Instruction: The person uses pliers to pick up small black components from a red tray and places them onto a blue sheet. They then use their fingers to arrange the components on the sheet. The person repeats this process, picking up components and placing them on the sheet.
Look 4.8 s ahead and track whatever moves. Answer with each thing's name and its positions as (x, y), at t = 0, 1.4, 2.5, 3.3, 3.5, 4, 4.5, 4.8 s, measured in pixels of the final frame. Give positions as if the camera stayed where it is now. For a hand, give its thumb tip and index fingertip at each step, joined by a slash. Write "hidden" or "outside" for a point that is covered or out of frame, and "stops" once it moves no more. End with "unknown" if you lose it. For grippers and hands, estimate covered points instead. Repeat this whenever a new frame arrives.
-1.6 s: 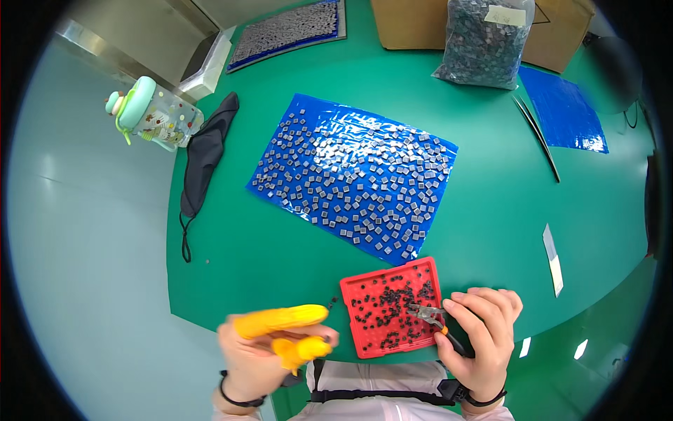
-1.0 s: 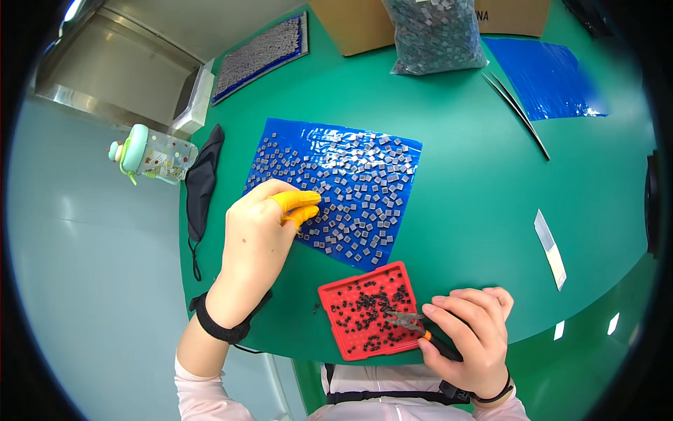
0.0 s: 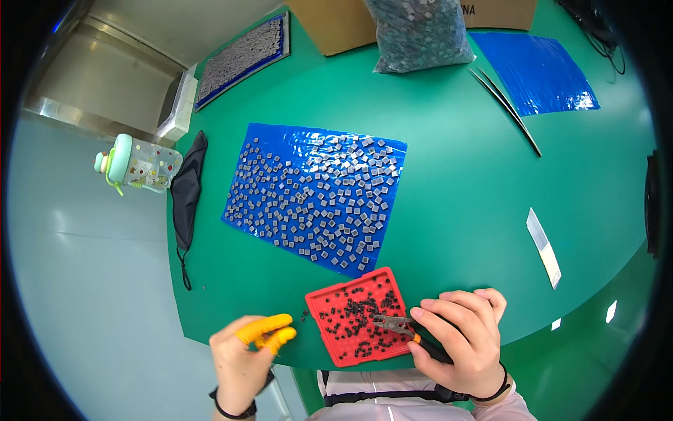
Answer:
pliers with black and orange handles: (405, 327) (398, 361) (404, 364) (405, 366) (409, 357) (418, 334) (398, 332) (397, 334)
small square component: hidden (365, 358) (365, 363) (371, 367) (377, 366) (352, 354) hidden hidden
left hand: (288, 332)/(280, 317) (360, 363)/(349, 337) (351, 359)/(351, 344) (372, 369)/(363, 350) (375, 370)/(367, 350) (349, 355)/(340, 335) (298, 273)/(310, 252) (302, 277)/(314, 256)
right hand: (417, 345)/(418, 315) (397, 367)/(404, 348) (403, 367)/(409, 350) (402, 371)/(411, 350) unknown

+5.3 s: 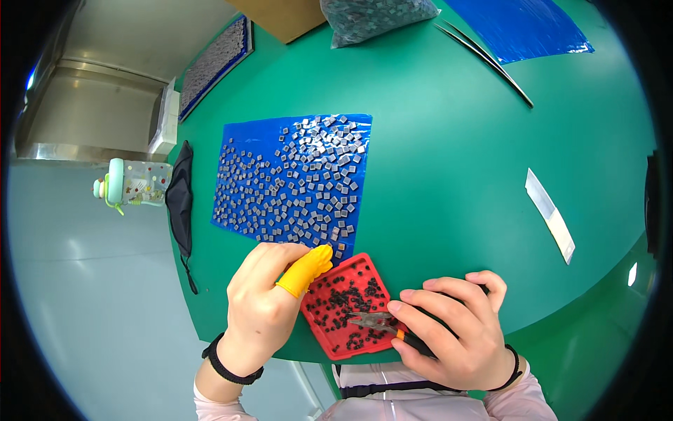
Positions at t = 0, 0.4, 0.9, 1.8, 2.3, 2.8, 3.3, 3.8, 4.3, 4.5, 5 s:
pliers with black and orange handles: (388, 323) (388, 326) (392, 319) (382, 365) (385, 371) (381, 375) (346, 388) (362, 377) (374, 375) (372, 381) (350, 400)
small square component: hidden hidden (300, 309) (358, 361) (358, 369) (349, 375) (346, 381) (324, 377) (340, 372) (340, 381) (360, 396)
left hand: (303, 281)/(317, 254) (276, 294)/(283, 272) (288, 315)/(286, 304) (357, 364)/(342, 339) (354, 360)/(341, 351) (346, 367)/(344, 359) (347, 378)/(339, 372) (321, 375)/(316, 355) (344, 370)/(334, 352) (335, 377)/(337, 362) (361, 387)/(335, 381)
right hand: (401, 342)/(395, 310) (400, 344)/(395, 312) (405, 339)/(400, 307) (385, 375)/(381, 351) (381, 377)/(380, 357) (379, 377)/(372, 362) (347, 395)/(343, 368) (363, 380)/(353, 362) (373, 379)/(365, 358) (370, 382)/(361, 364) (352, 401)/(339, 381)

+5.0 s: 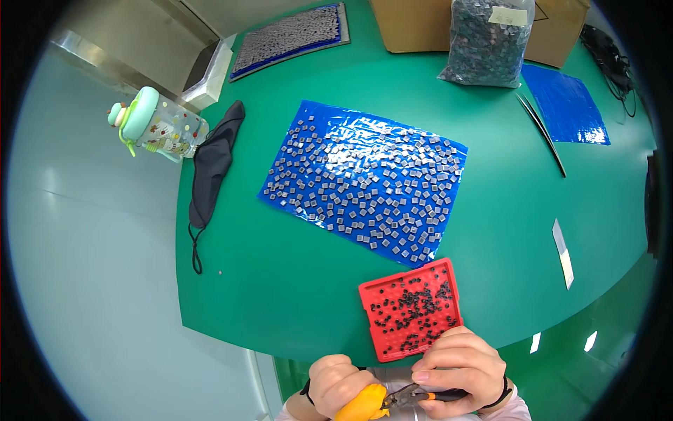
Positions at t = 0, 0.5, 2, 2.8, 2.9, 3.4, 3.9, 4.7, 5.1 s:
pliers with black and orange handles: (421, 394) (444, 366) (435, 366) (437, 365) (441, 368) (433, 374) (433, 371) (443, 367) (439, 370)
small square component: (386, 401) (359, 357) (392, 373) (401, 368) (401, 372) (394, 379) (394, 373) (408, 374) (403, 376)
left hand: (385, 392)/(361, 386) (346, 356)/(351, 361) (384, 365)/(380, 355) (400, 367)/(388, 350) (408, 372)/(398, 351) (396, 382)/(387, 361) (392, 368)/(392, 361) (408, 366)/(402, 352) (398, 368)/(400, 358)
right hand: (414, 397)/(418, 374) (424, 375)/(441, 354) (420, 383)/(434, 350) (424, 376)/(438, 349) (427, 377)/(442, 352) (420, 382)/(432, 358) (423, 378)/(435, 356) stops

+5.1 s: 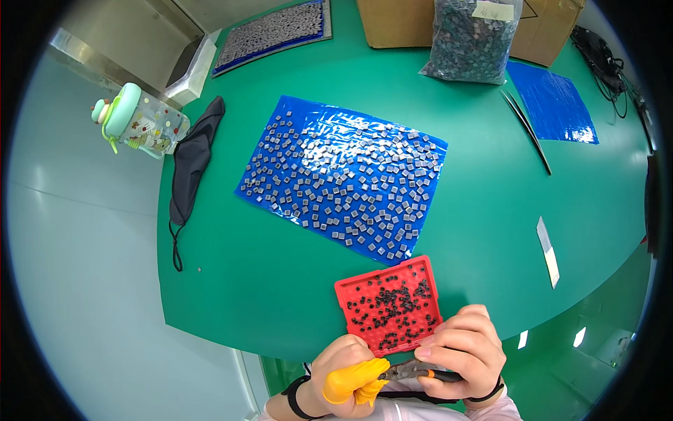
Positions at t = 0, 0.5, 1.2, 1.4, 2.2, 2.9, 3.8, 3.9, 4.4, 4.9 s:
pliers with black and orange handles: (421, 369) (428, 369) (413, 378) (414, 374) (431, 365) (427, 359) (440, 310) (442, 310) (445, 317) (445, 319)
small square component: (384, 375) (388, 373) (376, 382) (375, 377) (397, 370) (386, 365) (324, 316) (329, 282) (346, 249) hidden
left hand: (378, 367)/(381, 357) (379, 378)/(369, 360) (378, 381)/(366, 362) (374, 375)/(367, 362) (375, 365)/(376, 356) (370, 360)/(373, 352) (309, 323)/(306, 306) (315, 289)/(316, 273) (333, 259)/(338, 237) (338, 265)/(362, 240)
right hand: (409, 376)/(418, 352) (417, 377)/(423, 351) (404, 383)/(413, 360) (404, 379)/(418, 359) (417, 376)/(427, 346) (418, 367)/(433, 341) (443, 326)/(451, 297) (443, 328)/(453, 297) (443, 334)/(454, 305) (441, 335)/(453, 306)

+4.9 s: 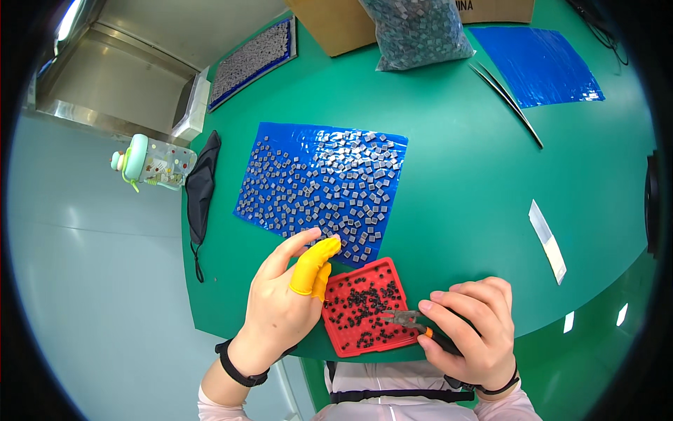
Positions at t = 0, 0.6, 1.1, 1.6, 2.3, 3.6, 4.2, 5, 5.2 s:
pliers with black and orange handles: (417, 321) (416, 321) (418, 320) (421, 320) (420, 319) (476, 255) stops
red tray of small black components: (365, 307) (365, 307) (365, 307) (365, 307) (365, 307) (394, 293) (404, 289) (507, 239) (586, 214)
left hand: (319, 269)/(333, 245) (317, 259)/(334, 230) (321, 262)/(338, 231) (315, 270)/(337, 239) (316, 274)/(333, 249) (244, 356)/(233, 331) outside outside unknown
right hand: (425, 336)/(427, 308) (422, 334)/(425, 307) (422, 336)/(424, 309) (421, 335)/(426, 307) (422, 332)/(424, 306) (421, 284)/(438, 287) (425, 278)/(439, 280) (553, 247)/(557, 256) (605, 215)/(602, 228)

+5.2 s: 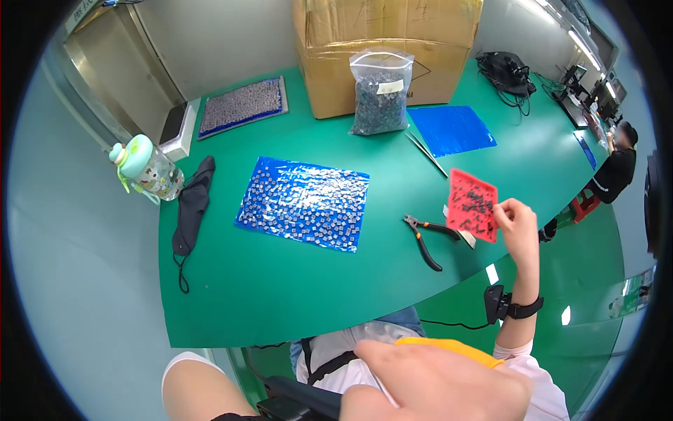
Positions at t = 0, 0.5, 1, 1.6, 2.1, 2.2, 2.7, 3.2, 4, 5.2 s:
red tray of small black components: (472, 205) (483, 196) (477, 198) (478, 187) stops
left hand: (370, 413)/outside (321, 287)/(317, 273) (316, 294)/(314, 268) (321, 296)/(323, 274) (310, 292)/(314, 277) (299, 286)/(303, 270) (311, 251)/(313, 234) (319, 266)/(320, 251) (314, 254)/(316, 239) (311, 261)/(315, 242)
right hand: (485, 201)/(487, 210) (504, 199)/(506, 209) (500, 200)/(504, 212) (461, 160)/(462, 160) (357, 222)/(358, 218) (352, 240)/(348, 233) (350, 243)/(342, 235) (350, 240)/(348, 232) (346, 234)/(347, 224) (357, 259)/(349, 252)

